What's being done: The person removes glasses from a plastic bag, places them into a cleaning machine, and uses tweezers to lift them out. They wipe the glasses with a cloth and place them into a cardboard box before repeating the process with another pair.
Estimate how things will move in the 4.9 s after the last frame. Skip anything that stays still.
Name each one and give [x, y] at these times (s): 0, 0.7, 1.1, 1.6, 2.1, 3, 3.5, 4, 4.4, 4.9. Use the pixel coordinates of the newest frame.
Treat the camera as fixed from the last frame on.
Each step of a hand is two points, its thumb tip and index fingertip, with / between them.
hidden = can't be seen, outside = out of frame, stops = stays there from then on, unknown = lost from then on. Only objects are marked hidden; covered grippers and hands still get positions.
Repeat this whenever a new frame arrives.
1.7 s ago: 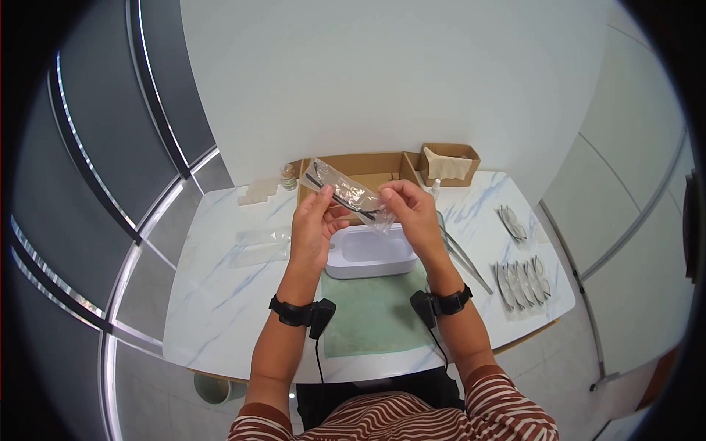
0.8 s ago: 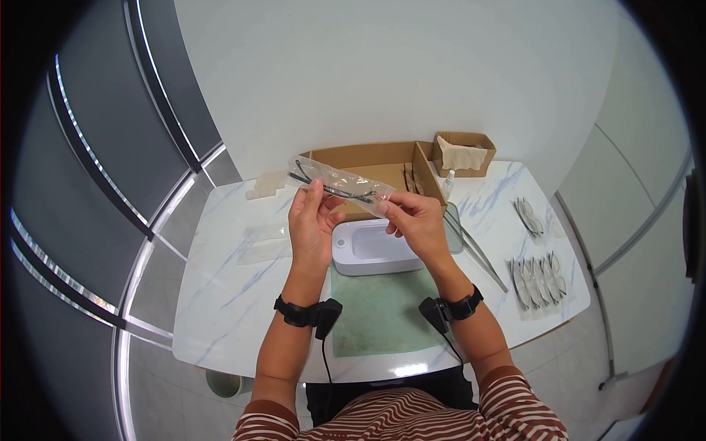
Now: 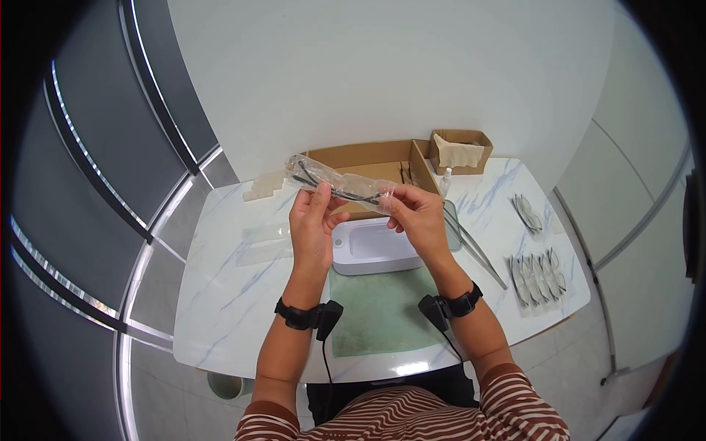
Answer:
black-armed glasses: [340, 190] [352, 191] [394, 202] [389, 232] [382, 242] stops
clear plastic bag: [340, 184] [331, 183] [273, 183] [282, 184] [287, 184] [263, 264] [262, 273] stops
left hand: [321, 183]/[329, 183] [306, 183]/[312, 179] [253, 183]/[258, 186] [261, 182]/[266, 185] [265, 182]/[270, 184] [240, 254]/[245, 259] [246, 279]/[246, 281] [246, 290]/[249, 294] [247, 281]/[250, 281] [330, 276]/[322, 249]
right hand: [383, 198]/[379, 193] [394, 191]/[391, 191] [423, 190]/[422, 193] [410, 216]/[413, 218] [412, 207]/[414, 205] [421, 191]/[417, 187] [421, 195]/[417, 190] [415, 201]/[411, 195] [412, 205]/[409, 196] [424, 201]/[419, 198]

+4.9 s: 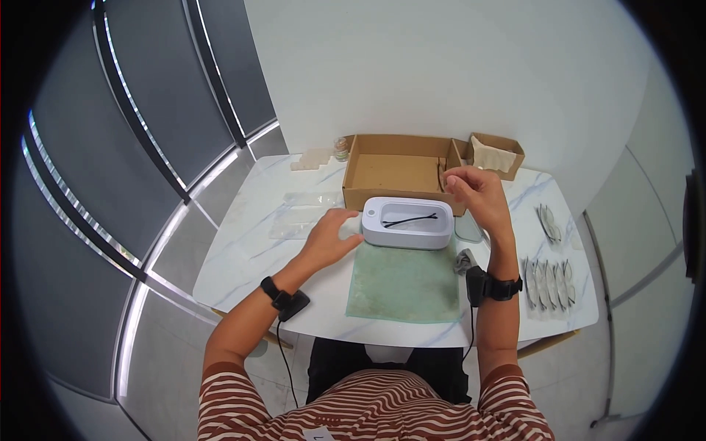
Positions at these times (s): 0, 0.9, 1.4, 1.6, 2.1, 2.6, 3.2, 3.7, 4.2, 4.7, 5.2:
long metal tweezers: hidden [494, 243] [497, 215] [495, 201] [464, 218] [460, 223] [457, 219] [460, 225] [458, 214] [461, 208] [472, 208]
left hand: [359, 237]/[356, 214] [369, 234]/[367, 219] [374, 177]/[369, 177] [378, 205]/[375, 188] [386, 234]/[389, 202] stops
right hand: [449, 179]/[446, 177] [491, 239]/[499, 226] [500, 233]/[505, 223] [501, 220]/[503, 207] [471, 224]/[463, 214] [468, 229]/[457, 221] [464, 226]/[453, 215] [471, 229]/[459, 221] [468, 222]/[458, 212] [472, 219]/[463, 205] [480, 215]/[472, 205]

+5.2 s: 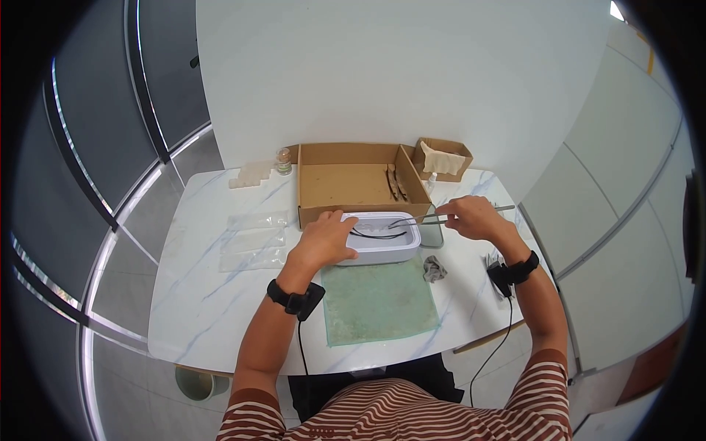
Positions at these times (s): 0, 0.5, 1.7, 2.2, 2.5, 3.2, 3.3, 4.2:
left hand: [353, 257]/[353, 220] [353, 257]/[352, 221] [352, 257]/[353, 220] [353, 257]/[352, 221] [353, 257]/[351, 221] [352, 257]/[352, 221] [352, 257]/[353, 221] [343, 256]/[337, 222]
right hand: [450, 223]/[440, 214] [450, 219]/[441, 210] [451, 221]/[439, 210] [447, 220]/[434, 208] [441, 224]/[427, 213] stops

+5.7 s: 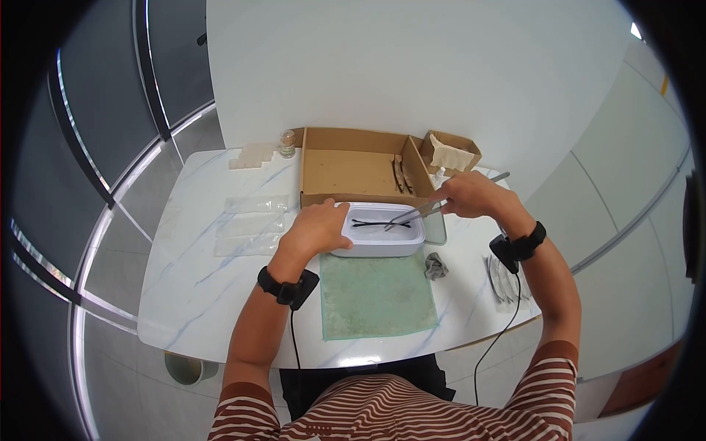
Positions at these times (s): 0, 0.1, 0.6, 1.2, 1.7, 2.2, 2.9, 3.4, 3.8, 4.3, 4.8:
black-armed glasses: [382, 224] [382, 224] [381, 225] [380, 223] [385, 226] [385, 222] [399, 173] [420, 152] [420, 158] [409, 168] [417, 170]
long metal tweezers: [437, 205] [436, 203] [430, 197] [433, 197] [440, 214] [442, 223] [440, 210] [442, 196] [442, 204] [434, 208] [433, 209]
right hand: [445, 212]/[432, 201] [443, 211]/[431, 201] [438, 202]/[424, 199] [439, 204]/[428, 203] [447, 219]/[436, 214] [446, 228]/[438, 222] [446, 223]/[442, 208] [444, 211]/[442, 194] [444, 217]/[441, 200] [439, 223]/[436, 209] [438, 225]/[435, 212]

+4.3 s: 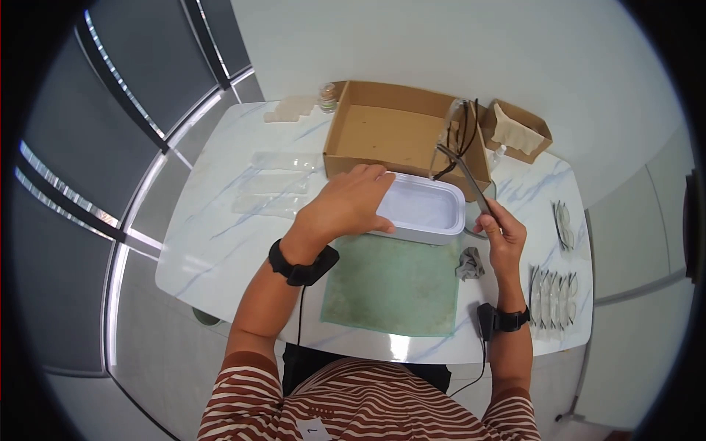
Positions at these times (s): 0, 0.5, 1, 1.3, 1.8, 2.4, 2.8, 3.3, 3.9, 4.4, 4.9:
black-armed glasses: [457, 140] [466, 144] [462, 150] [460, 154] [464, 147] [394, 132] [413, 153] [420, 152] [387, 236] [388, 272] [388, 272]
long metal tweezers: [480, 196] [478, 196] [478, 197] [475, 200] [479, 200] [473, 205] [468, 202] [471, 203] [463, 264] [517, 259] [499, 245]
left hand: [386, 227]/[388, 178] [381, 227]/[384, 183] [381, 227]/[383, 182] [381, 228]/[384, 180] [380, 221]/[386, 181] [366, 223]/[386, 181] [376, 228]/[386, 183] [383, 228]/[386, 187] [370, 225]/[381, 188] stops
right hand: [482, 217]/[482, 197] [481, 218]/[481, 200] [481, 221]/[482, 202] [480, 222]/[479, 204] [480, 221]/[482, 203] [473, 223]/[473, 204] [473, 224]/[472, 203] [475, 223]/[473, 202] [479, 274]/[473, 255] [503, 268]/[505, 244] [493, 253]/[504, 243]

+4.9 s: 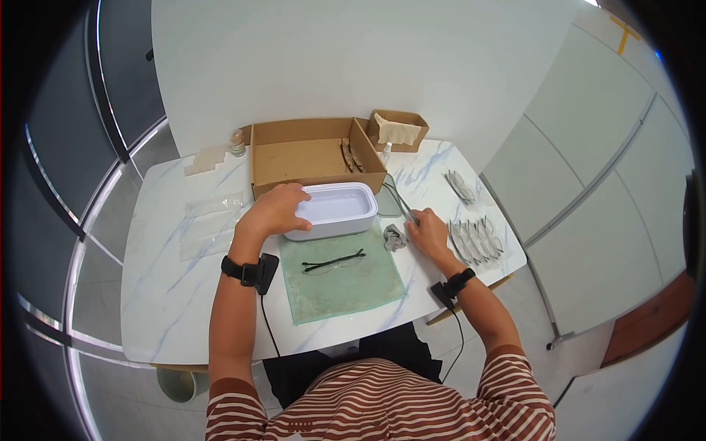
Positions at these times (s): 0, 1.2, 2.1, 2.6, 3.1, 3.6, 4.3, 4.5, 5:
black-armed glasses: [333, 261] [337, 262] [335, 276] [351, 257] [347, 263] [354, 257] [356, 259] [347, 266] [350, 263]
long metal tweezers: [410, 215] [426, 224] stops
small grey wiping cloth: [395, 237] [350, 264] [367, 243] [375, 249] [360, 259] [375, 245] [383, 249] [380, 250] [374, 251]
left hand: [307, 229]/[305, 200] [335, 270]/[326, 265] [335, 268]/[339, 261] [337, 266]/[333, 260] [347, 274]/[334, 272] [345, 272]/[338, 261] [349, 274]/[341, 265] [347, 271]/[340, 266] [329, 276]/[326, 274]
right hand: [408, 223]/[414, 214] [354, 263]/[351, 256] [374, 240]/[368, 238] [374, 247]/[369, 242] [364, 256]/[358, 252] [382, 245]/[375, 243] [385, 254]/[379, 246] [361, 268]/[355, 258] [366, 250]/[369, 246]

